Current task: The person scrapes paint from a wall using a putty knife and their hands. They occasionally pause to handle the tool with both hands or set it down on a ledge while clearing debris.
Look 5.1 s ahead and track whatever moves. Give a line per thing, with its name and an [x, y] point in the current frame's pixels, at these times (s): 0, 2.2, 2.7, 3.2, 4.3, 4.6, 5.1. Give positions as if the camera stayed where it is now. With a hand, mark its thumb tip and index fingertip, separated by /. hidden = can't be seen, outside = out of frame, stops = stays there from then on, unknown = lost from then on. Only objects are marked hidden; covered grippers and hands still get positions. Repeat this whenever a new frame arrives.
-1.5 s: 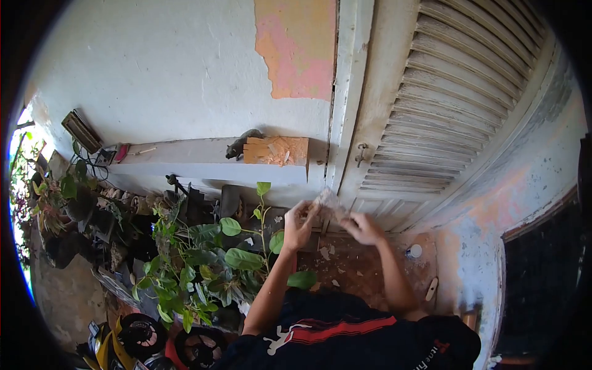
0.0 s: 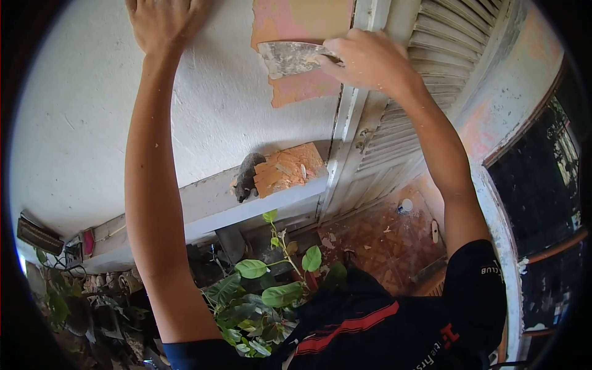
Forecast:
metal putty knife with dark handle: [305, 57] hidden [293, 89] [324, 79] [310, 84] [307, 86] [313, 87]

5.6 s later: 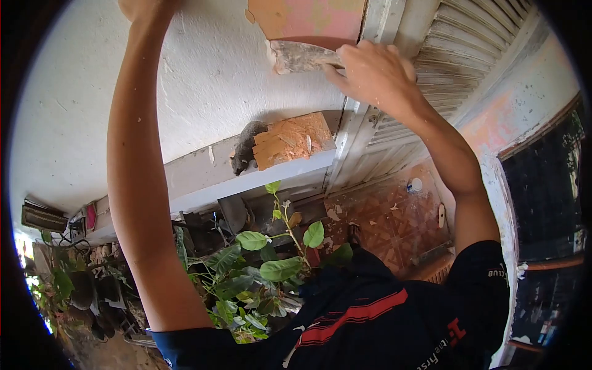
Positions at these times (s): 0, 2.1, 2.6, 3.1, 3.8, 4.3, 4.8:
metal putty knife with dark handle: [311, 57] [318, 40] [301, 38] [299, 40] [331, 40] [329, 44] [297, 41]
dark grey animal figurine: [246, 147] [246, 147] [246, 147] [246, 147] [246, 147] [211, 156] [209, 159]
right hand: [336, 66]/[352, 70] [337, 55]/[357, 53] [321, 51]/[348, 52] [322, 53]/[343, 56] [351, 54]/[367, 54] [346, 60]/[362, 59] [315, 56]/[338, 56]

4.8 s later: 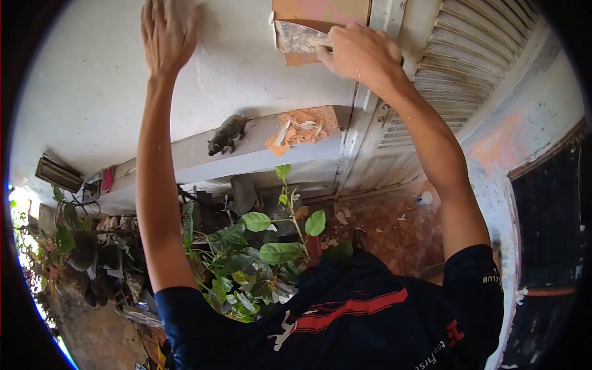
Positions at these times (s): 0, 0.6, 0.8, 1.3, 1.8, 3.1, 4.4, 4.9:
metal putty knife with dark handle: [309, 39] [320, 29] [314, 34] [314, 45] [389, 175] [355, 69] outside outside
right hand: [322, 51]/[343, 53] [323, 41]/[349, 42] [327, 40]/[349, 40] [328, 61]/[350, 66] [391, 188]/[387, 194] [364, 91]/[354, 116] outside outside

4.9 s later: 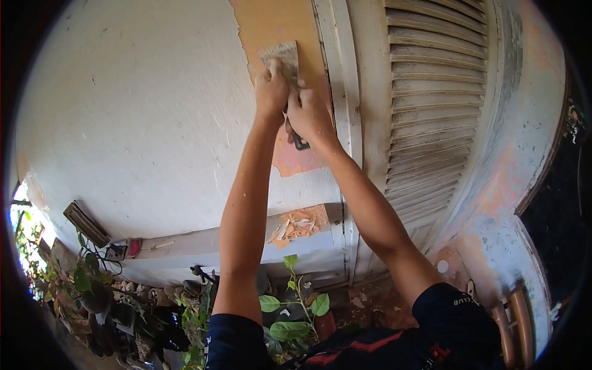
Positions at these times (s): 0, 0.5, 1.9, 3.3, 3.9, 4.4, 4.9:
metal putty knife with dark handle: [290, 74] [292, 54] [286, 21] [289, 5] [304, 9] outside outside
left hand: [277, 59]/[290, 74] [279, 39]/[287, 55] [274, 8]/[285, 27] [294, 13]/[284, 6] outside/[296, 15] outside/[305, 4] outside
right hand: [291, 89]/[288, 109] [293, 65]/[290, 86] [288, 33]/[287, 43] [293, 16]/[290, 31] [311, 18]/[305, 38] [312, 6]/[307, 24] [310, 1]/[304, 20]

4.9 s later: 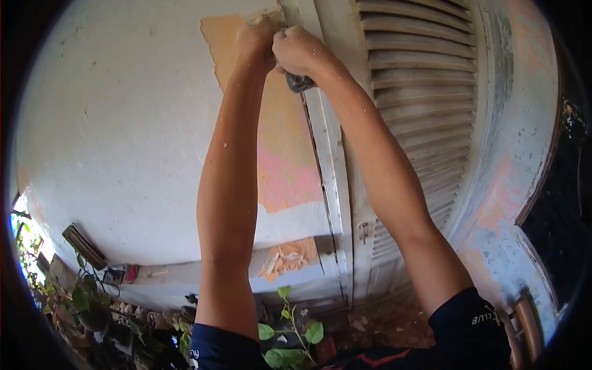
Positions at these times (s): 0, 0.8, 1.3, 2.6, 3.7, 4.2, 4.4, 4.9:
metal putty knife with dark handle: [275, 27] [276, 28] [271, 26] [281, 35] [371, 209] [443, 351] [429, 335] [401, 292]
left hand: [278, 20]/[269, 30] [278, 35]/[269, 32] [271, 19]/[267, 34] [273, 26]/[268, 48] [372, 209]/[366, 202] [420, 331]/[418, 327] [423, 317]/[418, 314] [390, 284]/[390, 285]
right hand: [279, 35]/[277, 55] [273, 37]/[272, 55] [272, 36]/[270, 49] [272, 59]/[277, 67] [382, 239]/[366, 246] [433, 356]/[431, 361] [419, 346]/[420, 347] [405, 294]/[401, 302]

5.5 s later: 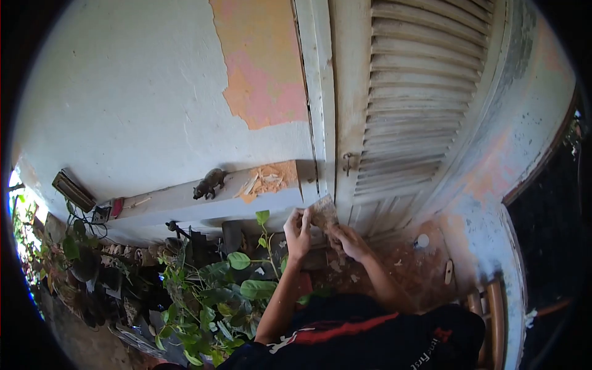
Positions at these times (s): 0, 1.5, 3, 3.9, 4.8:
metal putty knife with dark handle: [327, 220] [279, 99] [282, 104] [294, 111] [276, 113]
left hand: [307, 210]/[311, 217] [288, 114]/[256, 76] [289, 108]/[254, 75] [278, 109]/[246, 85] [237, 98]/[211, 80]
right hand: [332, 226]/[333, 240] [266, 62]/[269, 76] [258, 65]/[274, 87] [290, 73]/[299, 96] [256, 82]/[274, 100]

